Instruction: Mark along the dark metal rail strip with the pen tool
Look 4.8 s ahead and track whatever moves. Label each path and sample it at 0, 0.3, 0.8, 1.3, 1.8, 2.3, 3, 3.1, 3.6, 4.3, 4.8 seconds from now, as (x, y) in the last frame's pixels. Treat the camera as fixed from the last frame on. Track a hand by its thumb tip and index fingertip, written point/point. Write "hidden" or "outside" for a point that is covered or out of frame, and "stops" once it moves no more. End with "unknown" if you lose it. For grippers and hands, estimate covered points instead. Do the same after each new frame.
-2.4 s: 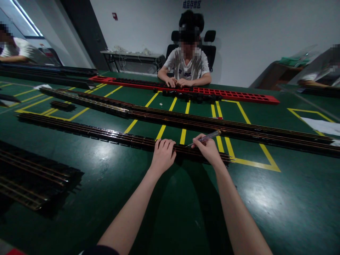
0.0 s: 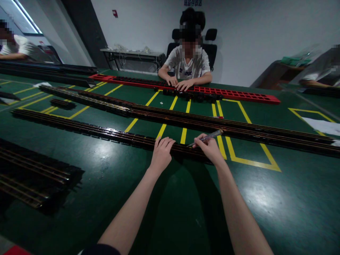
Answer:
long dark metal rail strip: (115, 136) (115, 136) (114, 136) (113, 135) (112, 135) (110, 135) (107, 134) (107, 134) (105, 133) stops
left hand: (167, 148)/(175, 142) (172, 150)/(176, 142) (176, 150)/(176, 142) (176, 149)/(176, 143) (176, 149)/(178, 143) (173, 149)/(177, 143) (169, 148)/(174, 142) (169, 148)/(174, 142) (167, 147)/(173, 142) (176, 151)/(177, 143) (175, 149)/(176, 142)

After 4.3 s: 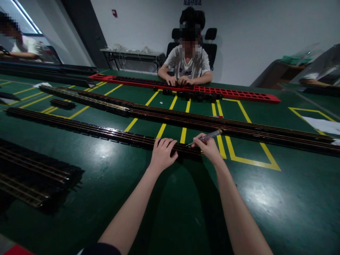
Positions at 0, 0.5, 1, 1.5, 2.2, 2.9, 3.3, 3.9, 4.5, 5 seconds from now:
long dark metal rail strip: (104, 132) (104, 132) (103, 133) (101, 132) (100, 132) (100, 132) (99, 132) (93, 132) (88, 133) (93, 135)
gray pen tool: (205, 138) (206, 139) (206, 139) (208, 138) (209, 139) (211, 138) (214, 139) (225, 148) (189, 156) (193, 150)
left hand: (175, 151)/(177, 142) (175, 149)/(176, 142) (171, 148)/(176, 143) (170, 147)/(174, 142) (169, 148)/(174, 142) (169, 148)/(174, 142) (168, 148)/(174, 143) (168, 147)/(174, 142) (174, 150)/(176, 141) (167, 147)/(171, 140)
right hand: (193, 138)/(194, 142) (193, 138)/(195, 142) (194, 138)/(196, 142) (195, 138)/(197, 142) (196, 138)/(199, 142) (198, 137)/(199, 142) (202, 137)/(203, 142) (215, 140)/(212, 143) (182, 153)/(186, 151) (188, 153)/(194, 147)

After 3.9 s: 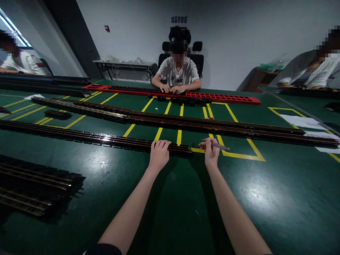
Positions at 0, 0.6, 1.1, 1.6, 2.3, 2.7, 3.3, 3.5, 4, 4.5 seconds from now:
long dark metal rail strip: (95, 138) (89, 139) (94, 141) (110, 142) (116, 143) (132, 145) (146, 146) (146, 146) (153, 142) (173, 138)
gray pen tool: (216, 145) (185, 155) (189, 150) (188, 154) (187, 151) (187, 153) (192, 153) (191, 152) (195, 149) (218, 145)
left hand: (166, 148)/(171, 144) (172, 151)/(173, 143) (165, 149)/(168, 142) (161, 147)/(164, 141) (160, 148)/(165, 140) (159, 148)/(162, 140) (157, 147)/(156, 138) (156, 147)/(149, 138) (156, 145)/(153, 138) (159, 145)/(163, 139)
right hand: (208, 138)/(205, 142) (179, 153)/(183, 151) (184, 152)/(190, 147) (183, 152)/(186, 147) (183, 152)/(187, 147) (188, 154)/(187, 149) (192, 154)/(190, 149) (187, 153)/(189, 149) (197, 151)/(194, 147) (214, 144)/(215, 143)

